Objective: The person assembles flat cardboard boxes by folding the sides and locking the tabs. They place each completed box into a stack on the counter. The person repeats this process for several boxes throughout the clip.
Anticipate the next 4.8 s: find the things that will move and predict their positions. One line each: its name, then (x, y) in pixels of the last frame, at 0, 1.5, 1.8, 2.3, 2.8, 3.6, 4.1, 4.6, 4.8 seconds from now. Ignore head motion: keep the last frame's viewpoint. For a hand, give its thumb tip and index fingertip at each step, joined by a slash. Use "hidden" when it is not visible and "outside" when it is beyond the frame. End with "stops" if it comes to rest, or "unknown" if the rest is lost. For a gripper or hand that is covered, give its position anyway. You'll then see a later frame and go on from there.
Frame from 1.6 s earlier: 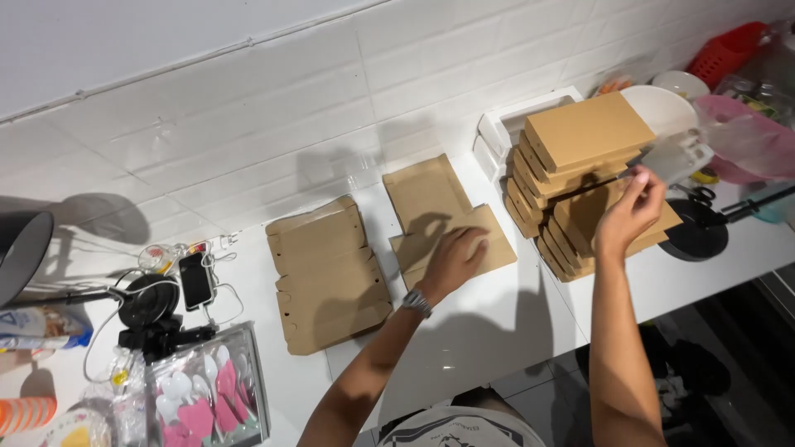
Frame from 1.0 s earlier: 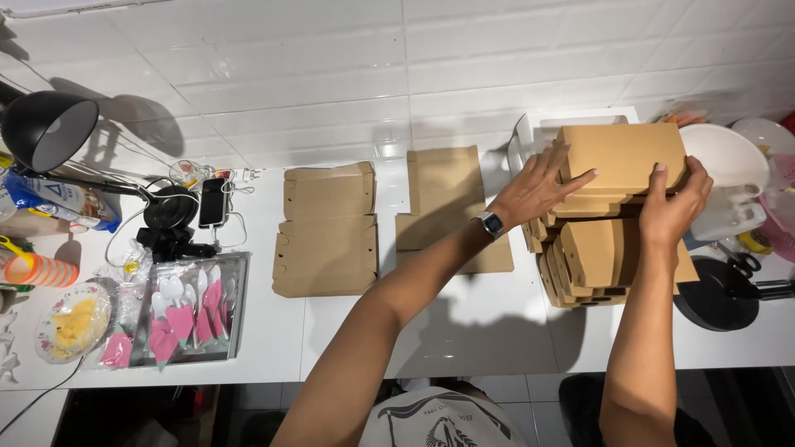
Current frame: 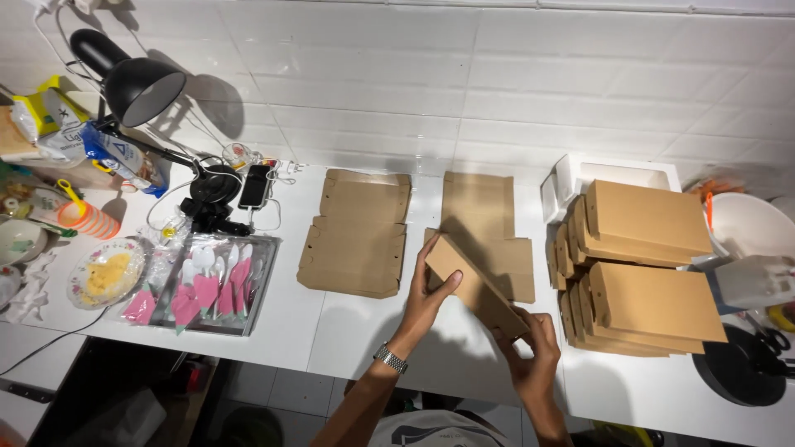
brown cardboard box: (477, 288) (360, 297) (361, 300) (355, 307) (335, 304) (341, 309) (322, 316) (369, 300) (373, 301)
wrapped plastic spoon with pink napkin: hidden (354, 330) (346, 324) (390, 324) (255, 295) hidden hidden hidden hidden
left hand: (458, 273)/(438, 236) (326, 248)/(338, 249) (326, 260)/(335, 262) (323, 266)/(308, 249) (245, 288)/(246, 278) (318, 264)/(316, 266) (381, 296)/(382, 294) (322, 261)/(361, 274) (346, 242)/(361, 251)
right hand: (499, 330)/(512, 307) (414, 261)/(415, 259) (360, 306)/(371, 309) (383, 338)/(396, 328) (251, 311)/(274, 286) (411, 280)/(420, 271) (386, 298)/(384, 292) (412, 319)/(405, 316) (394, 353)/(390, 350)

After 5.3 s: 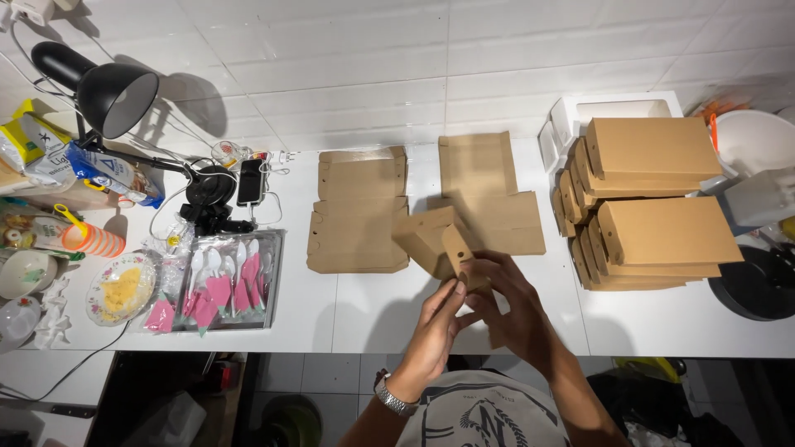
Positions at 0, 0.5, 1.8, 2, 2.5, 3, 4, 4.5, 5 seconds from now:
brown cardboard box: (445, 255) (452, 275) (435, 313) (428, 302) (422, 276) (465, 274) (472, 250) (471, 264) (461, 235)
left hand: (463, 285)/(482, 271) (468, 281)/(470, 288) (470, 282)/(477, 286) (466, 283)/(472, 280) (461, 288)/(459, 290) (457, 271)/(439, 261) (438, 229)/(429, 213) (409, 242)/(419, 245) (401, 256)/(394, 260)
right hand: (472, 294)/(461, 269) (483, 289)/(473, 274) (467, 283)/(465, 283) (465, 281)/(465, 281) (464, 273)/(465, 255) (469, 285)/(484, 259) (520, 266)/(513, 254) (558, 228)/(541, 227) (529, 241)/(519, 232)

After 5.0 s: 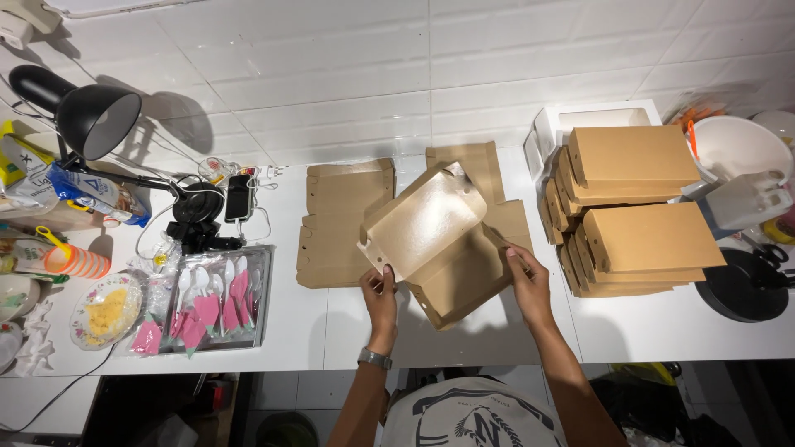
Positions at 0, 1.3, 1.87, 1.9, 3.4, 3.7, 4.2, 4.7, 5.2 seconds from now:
brown cardboard box: (445, 246) (362, 315) (319, 321) (317, 319) (300, 350) (321, 349) (282, 352) (278, 378) (274, 363)
left hand: (387, 268)/(381, 272) (400, 301)/(400, 291) (325, 304)/(349, 296) (327, 306)/(355, 300) (349, 336)/(347, 337) (298, 315)/(302, 320) (242, 318)/(289, 286) (300, 356)/(308, 336) (315, 341)/(309, 326)
right hand: (512, 250)/(503, 241) (414, 301)/(410, 299) (369, 341)/(370, 323) (369, 339)/(370, 325) (345, 332)/(347, 335) (324, 385)/(361, 301) (348, 351)/(367, 309) (317, 355)/(318, 343) (302, 349)/(302, 341)

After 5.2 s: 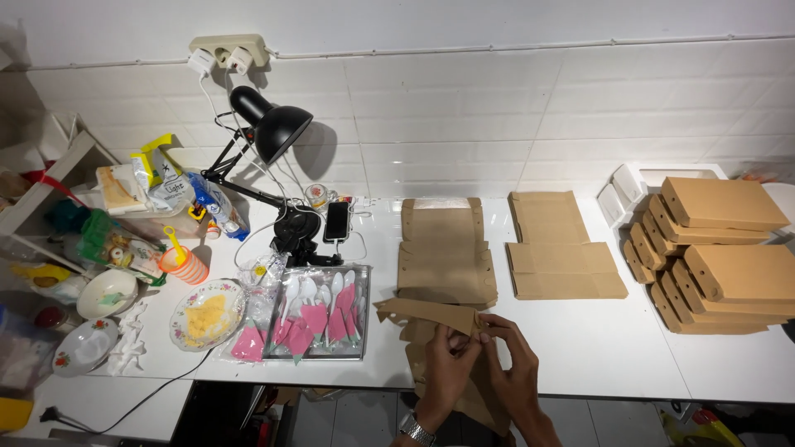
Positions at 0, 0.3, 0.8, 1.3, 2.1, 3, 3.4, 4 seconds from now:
brown cardboard box: (445, 354) (458, 354) (471, 336) (485, 330) (519, 322) (511, 301) (497, 339) (457, 215)
left hand: (482, 337)/(471, 324) (462, 322)/(451, 339) (487, 309)/(484, 292) (517, 310)/(507, 288) (541, 300)/(534, 297) (521, 313)/(521, 279) (461, 338)/(465, 324) (409, 215)/(419, 210)
right hand: (483, 337)/(481, 331) (480, 341)/(481, 323) (485, 317)/(498, 296) (505, 308)/(509, 301) (534, 290)/(536, 298) (581, 323)/(522, 329) (563, 354)/(561, 294) (512, 218)/(519, 226)

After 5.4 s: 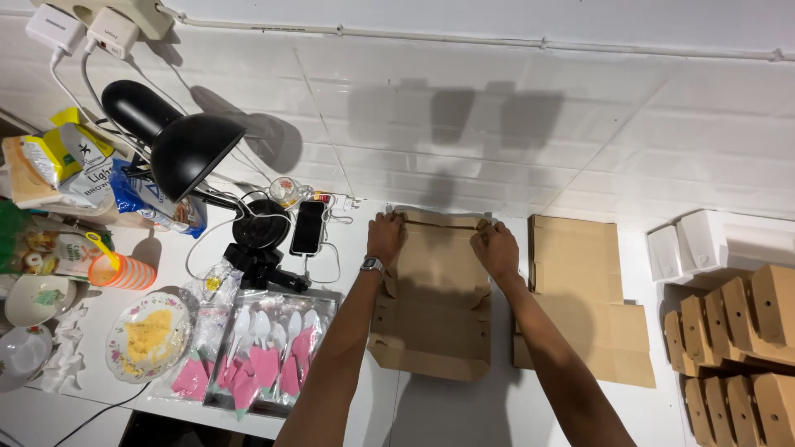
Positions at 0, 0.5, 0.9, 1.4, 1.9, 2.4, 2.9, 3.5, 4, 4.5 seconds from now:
left hand: (404, 229)/(400, 223) (421, 238)/(415, 226) (426, 249)/(421, 223) (426, 250)/(418, 223) (418, 294)/(411, 266) (425, 350)/(403, 305) (401, 358)/(394, 326) (418, 397)/(396, 376) outside/(759, 427) outside
right hand: (474, 237)/(481, 235) (456, 247)/(457, 236) (443, 255)/(464, 227) (436, 265)/(461, 227) (437, 297)/(457, 273) (425, 372)/(439, 323) (459, 372)/(461, 347) (575, 444)/(591, 418) outside outside

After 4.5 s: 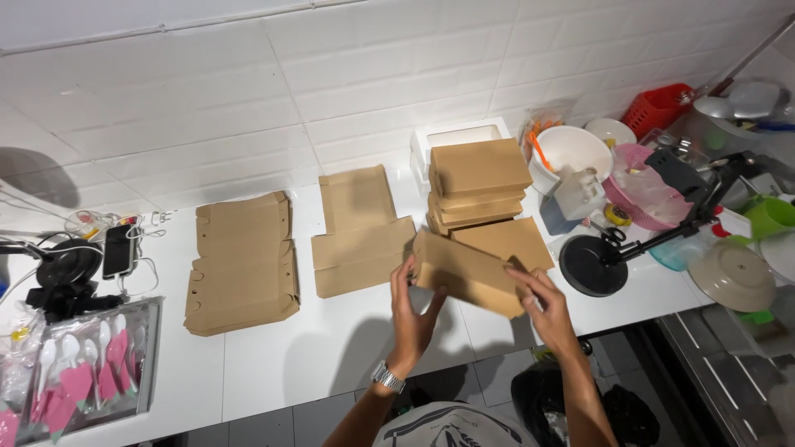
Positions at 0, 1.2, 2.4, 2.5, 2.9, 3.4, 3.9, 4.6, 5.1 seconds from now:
brown cardboard box: (470, 273) (383, 305) (356, 343) (348, 340) (319, 348) (319, 348) (310, 353) (317, 367) (309, 345)
wrapped plastic spoon with pink napkin: hidden (361, 313) (371, 336) (364, 345) (322, 324) (112, 361) (90, 351) hidden hidden
left hand: (444, 288)/(412, 255) (342, 329)/(315, 298) (310, 352)/(307, 334) (300, 351)/(298, 336) (271, 364)/(271, 346) (112, 351)/(109, 371) (99, 351)/(87, 336) (279, 349)/(283, 329) (292, 323)/(271, 341)
right hand: (526, 289)/(509, 272) (451, 297)/(444, 273) (377, 347)/(376, 340) (372, 353)/(366, 345) (324, 333)/(325, 332) (161, 396)/(162, 367) (333, 334)/(328, 326) (354, 374)/(356, 340) (351, 303)/(353, 297)

